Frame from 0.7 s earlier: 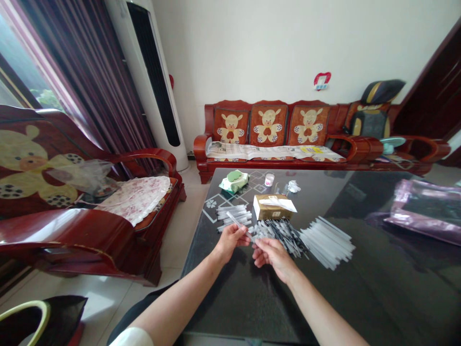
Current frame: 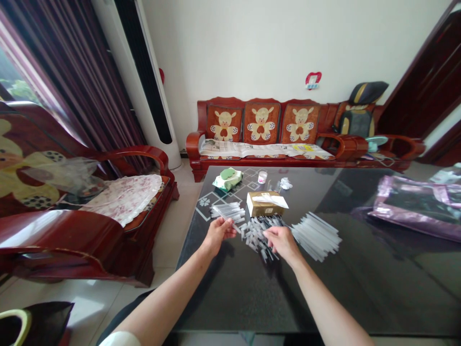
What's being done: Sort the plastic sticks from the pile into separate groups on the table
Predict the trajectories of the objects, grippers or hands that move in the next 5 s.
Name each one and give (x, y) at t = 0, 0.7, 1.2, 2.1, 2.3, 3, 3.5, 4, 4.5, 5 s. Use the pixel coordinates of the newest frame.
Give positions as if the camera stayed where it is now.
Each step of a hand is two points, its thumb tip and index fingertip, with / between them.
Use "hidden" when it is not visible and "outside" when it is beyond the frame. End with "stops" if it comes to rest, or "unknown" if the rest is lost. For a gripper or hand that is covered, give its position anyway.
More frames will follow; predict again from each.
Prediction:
translucent plastic tube: (230, 223) (234, 222) (226, 223) (235, 223) (236, 224) (243, 234) (248, 238) (246, 236) (264, 234) (319, 221)
thin black plastic stick: (269, 236) (261, 255) hidden hidden hidden hidden hidden hidden hidden hidden
left hand: (234, 219)/(233, 223) (244, 229)/(244, 230) (232, 220)/(231, 223) (246, 231)/(246, 233) (242, 227)/(243, 224) (243, 226)/(237, 232) (241, 225)/(247, 226) (244, 223)/(245, 228) (229, 216)/(231, 221) (238, 225)/(239, 229)
right hand: (264, 232)/(265, 240) (248, 240)/(246, 249) (276, 226)/(272, 222) (251, 234)/(246, 236) (248, 238)/(246, 246) (247, 238)/(249, 251) (249, 235)/(247, 248) (248, 235)/(249, 248) (262, 231)/(259, 238) (321, 227)/(318, 227)

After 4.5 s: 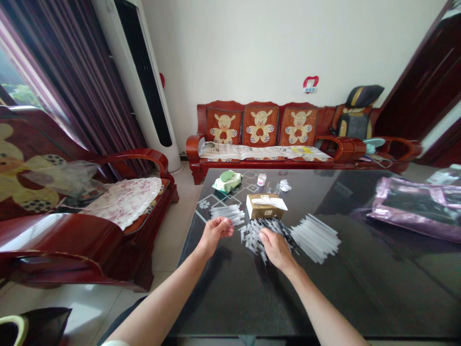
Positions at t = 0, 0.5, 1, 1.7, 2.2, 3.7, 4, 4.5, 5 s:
translucent plastic tube: (264, 236) (318, 223) hidden hidden hidden hidden hidden hidden hidden
thin black plastic stick: hidden hidden hidden hidden (271, 242) (256, 249) stops
left hand: (229, 219)/(231, 224) (237, 227)/(239, 232) (240, 233)/(237, 236) (222, 231)/(228, 229) (226, 236)/(229, 234) (242, 229)/(241, 232) stops
right hand: (262, 234)/(259, 240) (320, 229)/(318, 229) (270, 233)/(265, 231) (273, 234)/(268, 234) (269, 236)/(265, 236) (250, 241)/(250, 248) (252, 236)/(248, 248) (251, 236)/(248, 247) (249, 242)/(251, 246)

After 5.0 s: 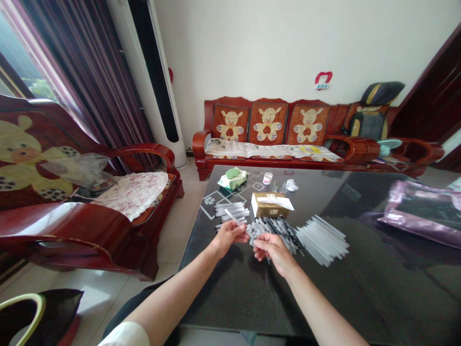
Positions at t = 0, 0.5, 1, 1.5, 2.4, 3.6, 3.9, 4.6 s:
translucent plastic tube: (236, 220) (236, 220) (236, 221) (233, 221) (236, 223) (242, 226) (241, 226) (251, 235)
left hand: (247, 226)/(246, 228) (247, 226)/(246, 228) (247, 227)/(246, 227) (241, 221)/(240, 223) (248, 229)/(246, 229) (254, 236)/(251, 233) (239, 219)/(241, 216) (251, 230)/(246, 235)
right hand: (254, 240)/(256, 244) (257, 235)/(254, 244) (255, 238)/(254, 246) (266, 233)/(266, 239) (263, 238)/(264, 248) (258, 236)/(258, 247) (257, 244)/(254, 251) (253, 241)/(254, 251)

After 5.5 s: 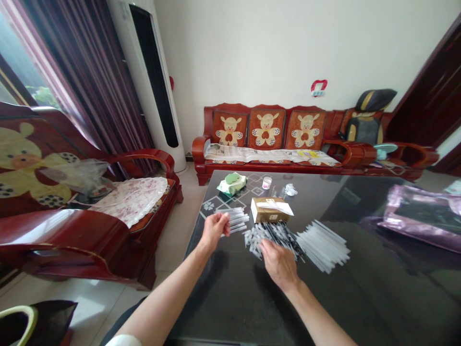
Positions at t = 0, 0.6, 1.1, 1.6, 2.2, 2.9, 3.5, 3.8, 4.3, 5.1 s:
translucent plastic tube: (265, 246) (324, 229) hidden hidden hidden hidden hidden hidden hidden hidden
thin black plastic stick: hidden hidden hidden hidden hidden (266, 246) (253, 256) stops
left hand: (232, 216)/(232, 225) (244, 231)/(242, 236) (248, 236)/(247, 238) (251, 241)/(250, 246) (225, 234)/(229, 230) (232, 239)/(235, 238) (244, 234)/(243, 235) stops
right hand: (261, 245)/(261, 251) (322, 234)/(318, 231) (304, 232)/(300, 226) (263, 252)/(263, 261) (272, 242)/(272, 247) (262, 242)/(258, 240) (249, 247)/(246, 257) (248, 249)/(249, 255) (249, 247)/(251, 253) (249, 245)/(248, 254)

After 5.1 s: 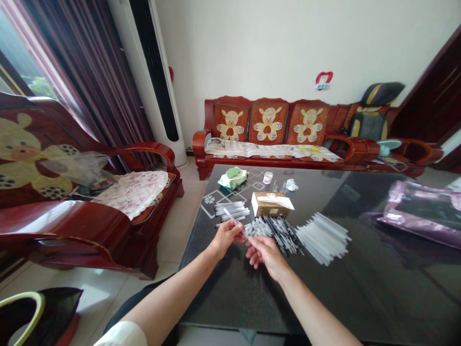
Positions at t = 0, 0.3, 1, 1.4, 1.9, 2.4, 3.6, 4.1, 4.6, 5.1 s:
translucent plastic tube: (235, 222) (233, 221) (233, 224) (235, 223) (235, 222) (240, 223) (249, 237) (251, 237) (250, 234) (261, 239)
left hand: (245, 225)/(244, 229) (241, 221)/(240, 225) (240, 220)/(238, 225) (241, 221)/(239, 225) (241, 221)/(238, 220) (239, 217)/(242, 216) (250, 228)/(247, 232) (250, 226)/(248, 230) (248, 224)/(245, 229) (232, 211)/(229, 219)
right hand: (250, 237)/(249, 245) (251, 241)/(253, 246) (273, 233)/(272, 239) (255, 244)/(257, 257) (282, 230)/(283, 237) (255, 242)/(252, 252) (251, 238)/(247, 251) (252, 234)/(246, 245) (251, 237)/(250, 246) (257, 239)/(256, 245)

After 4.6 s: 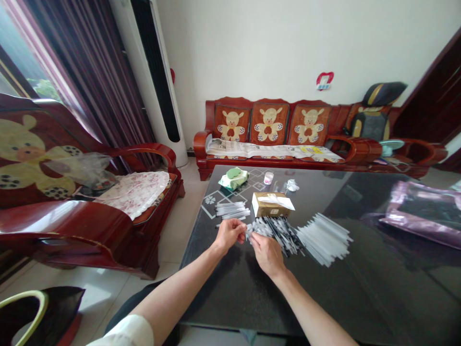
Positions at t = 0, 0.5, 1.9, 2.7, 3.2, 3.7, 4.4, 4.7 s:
translucent plastic tube: (250, 235) (261, 239) hidden hidden hidden hidden hidden hidden
thin black plastic stick: hidden hidden hidden hidden hidden (274, 237) (255, 243) (255, 243)
left hand: (249, 224)/(245, 230) (232, 211)/(229, 219) (248, 229)/(245, 233) (223, 224)/(227, 222) (223, 228)/(227, 225) (226, 228)/(230, 226) (245, 224)/(247, 224) (245, 222)/(244, 227)
right hand: (251, 237)/(251, 246) (257, 239)/(257, 245) (263, 236)/(258, 235) (281, 239)/(281, 247) (274, 237)/(275, 244) (270, 233)/(273, 240) (253, 235)/(249, 245) (251, 237)/(249, 246)

